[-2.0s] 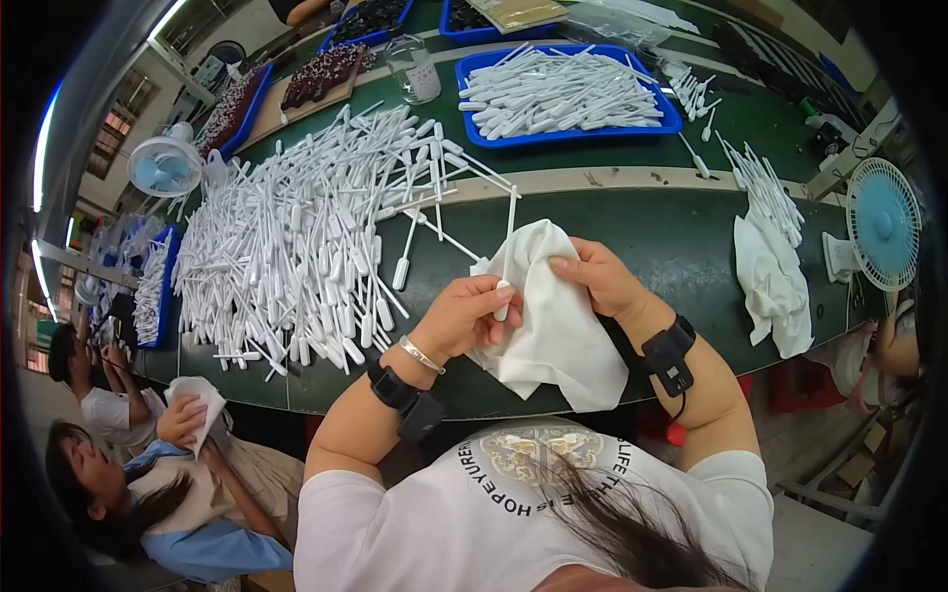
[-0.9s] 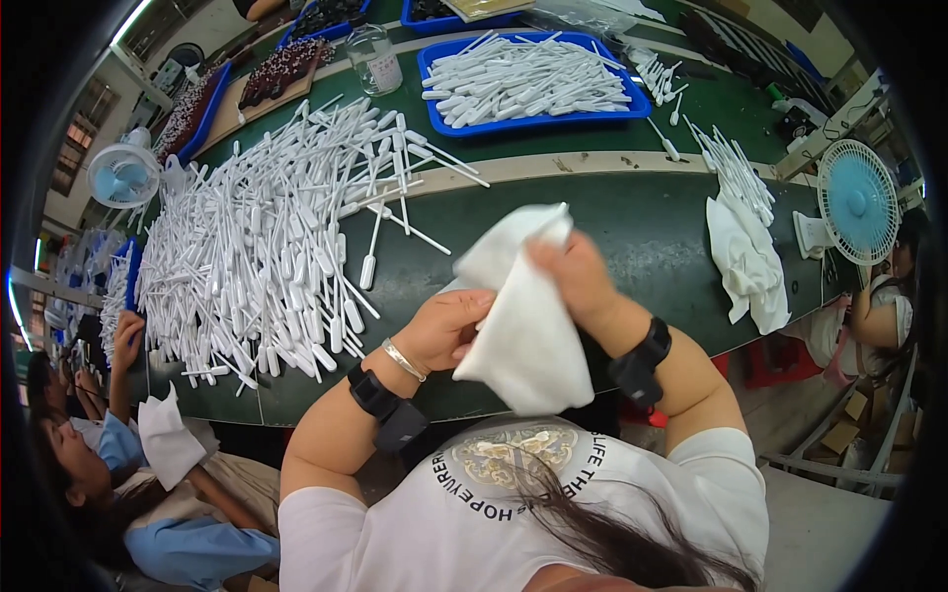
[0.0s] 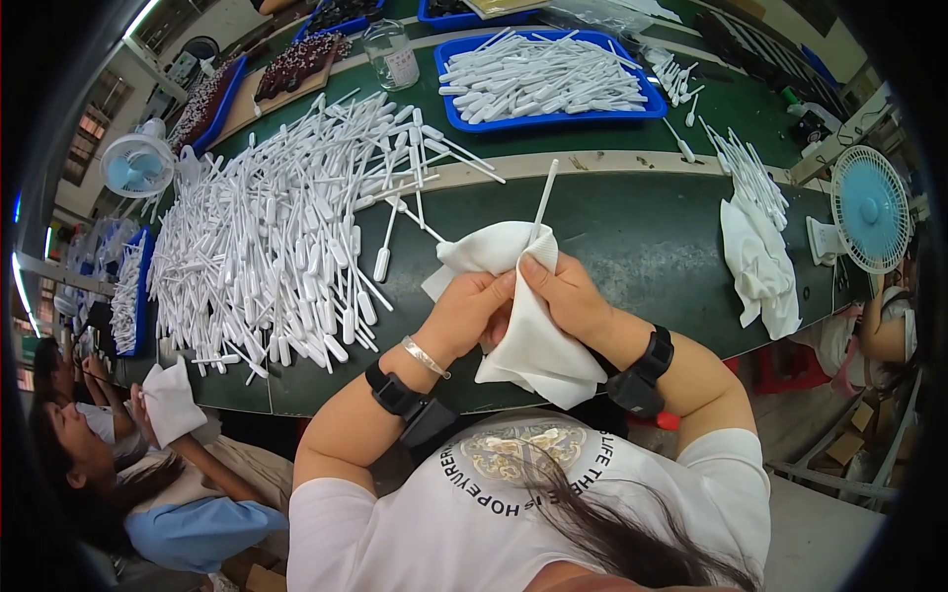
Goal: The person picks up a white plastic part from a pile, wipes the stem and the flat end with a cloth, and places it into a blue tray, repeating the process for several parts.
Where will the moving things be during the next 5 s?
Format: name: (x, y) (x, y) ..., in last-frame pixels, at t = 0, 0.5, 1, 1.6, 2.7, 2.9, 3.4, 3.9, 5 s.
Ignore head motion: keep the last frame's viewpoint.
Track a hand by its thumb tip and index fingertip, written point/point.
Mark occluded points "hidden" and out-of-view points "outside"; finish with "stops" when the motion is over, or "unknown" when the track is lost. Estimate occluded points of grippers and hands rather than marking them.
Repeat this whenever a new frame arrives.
white wiping cloth: (530, 323) (523, 342) (525, 344) (537, 345) (543, 314) (545, 308) (547, 305) (550, 304) (538, 300)
white plastic stemmed part: (535, 234) (460, 273) (467, 270) (478, 293) (482, 43) (492, 45) hidden hidden hidden
white plastic stemmed part: (388, 241) (388, 241) (388, 241) (388, 241) hidden hidden (388, 241) (445, 250) (499, 234)
left hand: (508, 276)/(523, 296) (443, 254)/(460, 258) (453, 250)/(467, 267) (493, 290)/(492, 283) (480, 59)/(472, 61) (491, 59)/(486, 55) (388, 235)/(373, 236) (436, 289)/(427, 301) (499, 267)/(506, 279)
right hand: (527, 258)/(502, 263) (509, 297)/(496, 288) (506, 295)/(503, 283) (519, 275)/(502, 280) (529, 231)/(525, 229) (534, 234)/(527, 231) (537, 228)/(525, 224) (546, 221)/(531, 219) (548, 249)/(536, 240)

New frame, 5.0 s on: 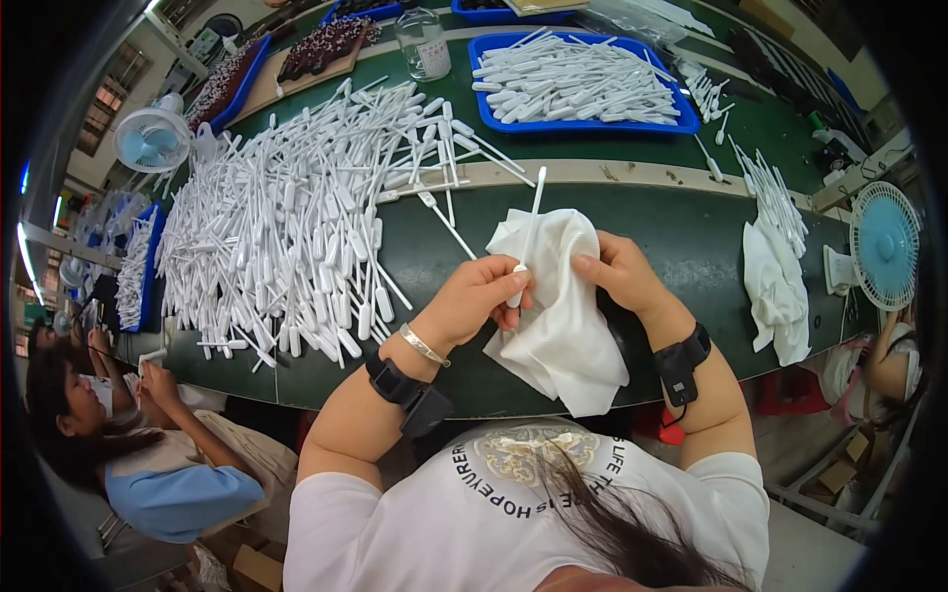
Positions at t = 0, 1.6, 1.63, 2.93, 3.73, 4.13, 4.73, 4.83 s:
white wiping cloth: (560, 311) (600, 261) (602, 261) (566, 335) (557, 366) (565, 347) (557, 352) (557, 350)
white plastic stemmed part: (527, 241) (556, 264) (553, 263) (460, 252) (521, 280) (537, 297) (542, 34) (538, 36)
left hand: (524, 275)/(530, 287) (510, 275)/(524, 307) (511, 274)/(526, 305) (460, 243)/(471, 245) (520, 284)/(519, 283) (542, 285)/(541, 280) (528, 50)/(527, 47) (515, 51)/(519, 46)
right hand: (576, 260)/(562, 249) (644, 207)/(606, 201) (633, 217)/(597, 213) (556, 292)/(540, 283) (536, 304)/(526, 298) (558, 256)/(535, 266) (530, 274)/(519, 282) (526, 280)/(516, 287)

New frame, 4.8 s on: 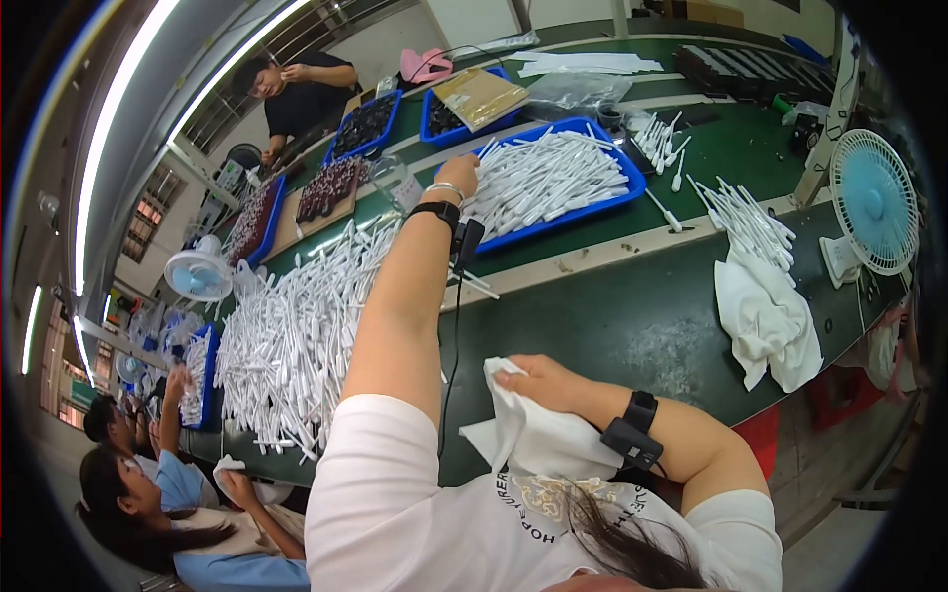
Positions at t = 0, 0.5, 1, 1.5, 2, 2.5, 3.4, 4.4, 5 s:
white wiping cloth: (536, 429) (533, 425) (536, 427) (532, 407) (540, 400) (541, 401) (541, 375) (535, 410) (516, 432)
white plastic stemmed part: (405, 318) (405, 318) (410, 317) (411, 343) (462, 361) (492, 352) (517, 368) (504, 347) (457, 375)
left hand: (473, 168)/(477, 161) (418, 261)/(427, 263) (393, 323)/(391, 318) (430, 370)/(436, 361) (485, 386)/(499, 381) (501, 384)/(508, 382) (513, 397)/(519, 394) (491, 369)/(504, 363) (467, 368)/(482, 374)
right hand: (496, 375)/(496, 381) (503, 374)/(497, 377) (505, 373)/(501, 379) (523, 347)/(507, 355) (533, 330)/(513, 337) (536, 329)/(520, 339) (533, 339)/(530, 336) (518, 360)/(509, 365) (499, 398)/(499, 391)

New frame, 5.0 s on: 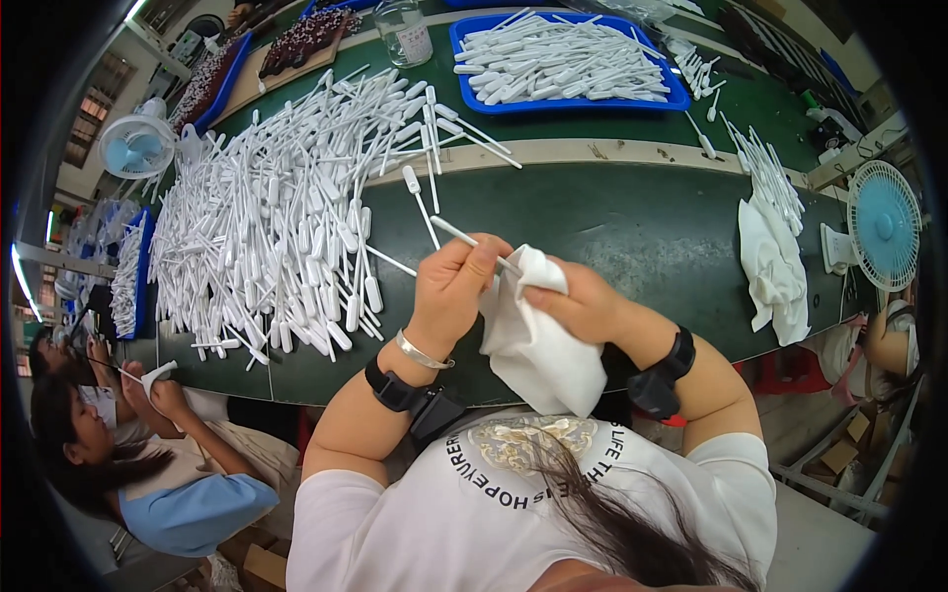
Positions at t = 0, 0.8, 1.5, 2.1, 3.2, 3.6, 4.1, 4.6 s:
white wiping cloth: (539, 337) (545, 337) (544, 339) (539, 335) (541, 334) (547, 321) (555, 310) (540, 313)
white plastic stemmed part: (492, 256) (454, 241) (465, 242) (516, 44) hidden hidden hidden hidden
white plastic stemmed part: (422, 207) (422, 207) (422, 207) hidden (422, 213) (434, 180) (504, 230) (529, 234)
left hand: (493, 249)/(507, 259) (451, 229)/(466, 241) (490, 245)/(492, 243) (522, 67)/(506, 70) (411, 189)/(418, 179) (409, 216)/(413, 204) (513, 278)/(510, 280) (527, 282)/(522, 283)
right hand: (525, 292)/(518, 283) (533, 280)/(524, 278) (529, 268)/(514, 273) (514, 284)/(501, 283) (524, 279)/(510, 281) (536, 263)/(517, 265) (554, 240)/(528, 245) (539, 266)/(526, 262)

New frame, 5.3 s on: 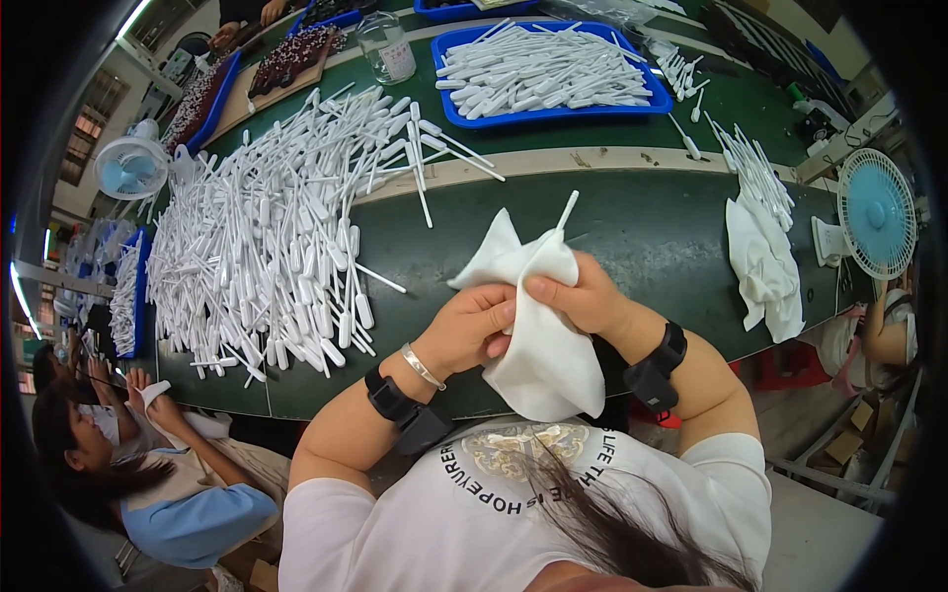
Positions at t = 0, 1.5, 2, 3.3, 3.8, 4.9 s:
white wiping cloth: (539, 326) (532, 350) (529, 358) (535, 330) (532, 317) (539, 332)
white plastic stemmed part: (551, 249) (464, 277) (468, 279) (484, 37) (476, 39) hidden
left hand: (515, 302)/(530, 314) (456, 265)/(473, 271) (475, 273)/(483, 285) (487, 65)/(475, 67) (465, 35)/(461, 33) outside
right hand: (533, 277)/(523, 268) (510, 301)/(502, 293) (503, 309)/(499, 298) (516, 264)/(507, 262) (506, 279)/(502, 274) (528, 261)/(524, 263)

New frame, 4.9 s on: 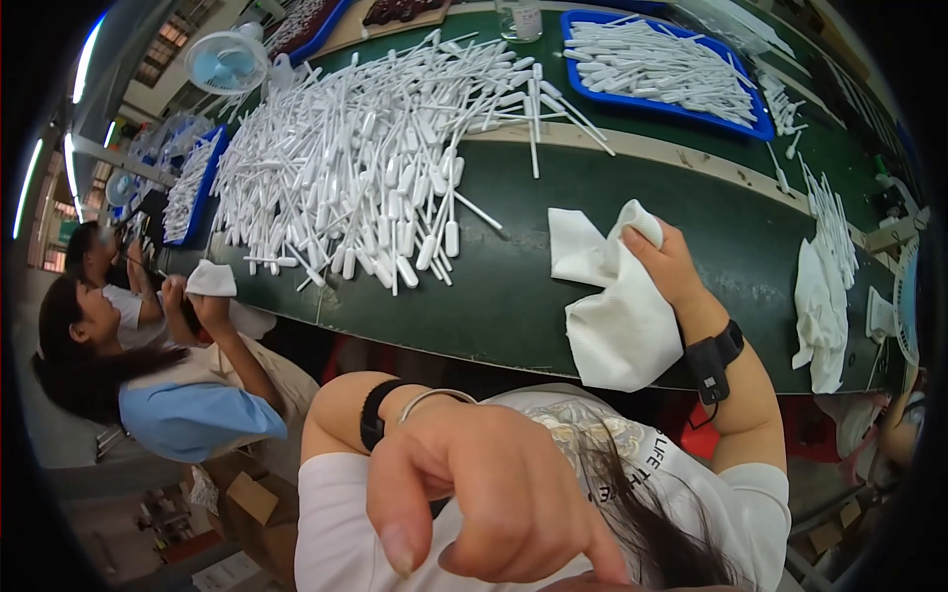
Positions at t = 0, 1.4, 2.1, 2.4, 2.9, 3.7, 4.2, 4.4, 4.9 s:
white wiping cloth: (616, 303) (612, 281) (613, 283) (603, 295) (623, 280) (638, 262) (619, 288) (592, 325) (621, 300)
white plastic stemmed part: (452, 216) (606, 186) (617, 212) (631, 219) (641, 223) (631, 236) (652, 215) (571, 241) (540, 207)
left hand: (378, 562)/(445, 564) (585, 222)/(594, 227) (595, 249)/(600, 250) (604, 264)/(605, 254) (606, 263)/(610, 261) (600, 260)/(600, 255) (589, 276)/(591, 270) (582, 229)/(588, 229) (537, 194)/(547, 206)
right hand: (624, 231)/(618, 234) (660, 203)/(632, 202) (635, 226)/(614, 236) (610, 242)/(593, 246) (632, 225)/(617, 225) (682, 194)/(661, 191) (626, 254)/(622, 237) (578, 281)/(576, 264) (627, 237)/(620, 230)

